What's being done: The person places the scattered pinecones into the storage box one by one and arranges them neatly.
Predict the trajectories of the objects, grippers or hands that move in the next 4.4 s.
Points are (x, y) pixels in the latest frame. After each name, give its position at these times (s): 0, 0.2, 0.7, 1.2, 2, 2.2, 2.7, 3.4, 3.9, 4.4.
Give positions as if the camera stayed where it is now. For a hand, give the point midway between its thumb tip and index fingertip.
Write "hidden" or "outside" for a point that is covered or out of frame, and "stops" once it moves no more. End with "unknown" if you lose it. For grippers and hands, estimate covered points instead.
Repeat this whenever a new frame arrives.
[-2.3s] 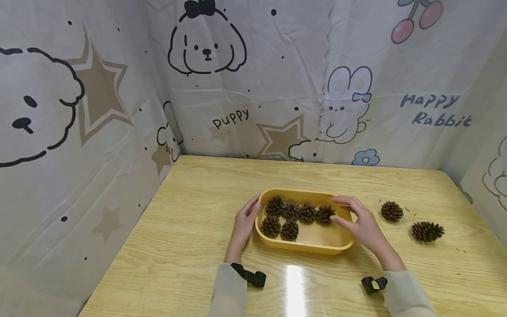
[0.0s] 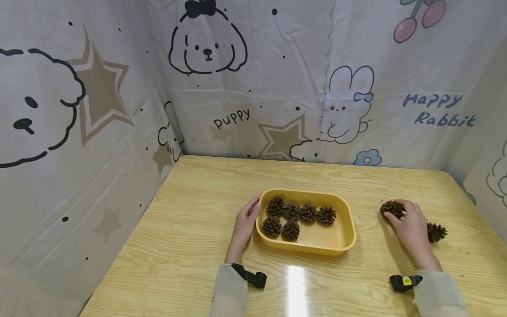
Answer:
round brown pinecone: (393, 210) (388, 208) (375, 206) (356, 208) (328, 216) (324, 220) (315, 227) (308, 231) stops
right hand: (386, 206) (383, 203) (372, 202) (355, 206) (328, 215) (322, 217) (309, 225) (304, 228) stops

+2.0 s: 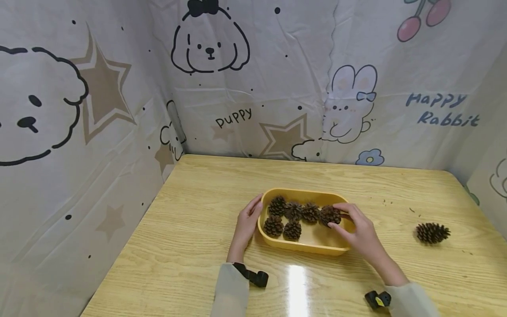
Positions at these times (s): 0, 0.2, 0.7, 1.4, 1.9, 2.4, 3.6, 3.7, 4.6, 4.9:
round brown pinecone: (330, 216) (326, 219) (317, 227) (310, 231) (309, 232) (308, 233) stops
right hand: (330, 214) (324, 217) (311, 225) (305, 228) (304, 228) (304, 230) (311, 224) (315, 222) (385, 212) (419, 212)

